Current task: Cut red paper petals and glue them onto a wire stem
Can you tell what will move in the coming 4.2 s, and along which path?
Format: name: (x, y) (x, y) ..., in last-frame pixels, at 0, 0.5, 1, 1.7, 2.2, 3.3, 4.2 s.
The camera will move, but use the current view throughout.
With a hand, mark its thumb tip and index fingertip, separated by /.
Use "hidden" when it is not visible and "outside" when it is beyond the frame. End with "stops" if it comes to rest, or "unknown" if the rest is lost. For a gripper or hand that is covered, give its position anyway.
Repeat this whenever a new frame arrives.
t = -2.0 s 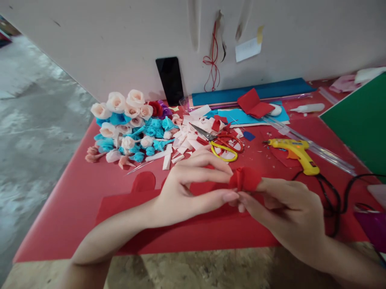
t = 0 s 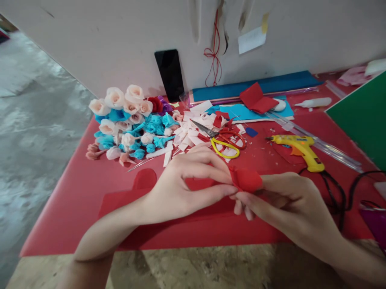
red paper petal: (245, 179) (238, 190) (238, 196) (244, 192) (247, 200) (245, 216) (244, 215)
left hand: (235, 191)/(236, 193) (237, 197)/(240, 195) (231, 196)/(244, 196) (233, 196)/(229, 203) (242, 210)/(241, 210) (234, 214)/(233, 223) (238, 219)/(229, 224)
right hand: (235, 194)/(239, 211) (243, 199)/(248, 208) (252, 198)/(252, 210) (243, 202)/(274, 213) (254, 211)/(279, 226) (257, 216)/(248, 225) (251, 218)/(245, 225)

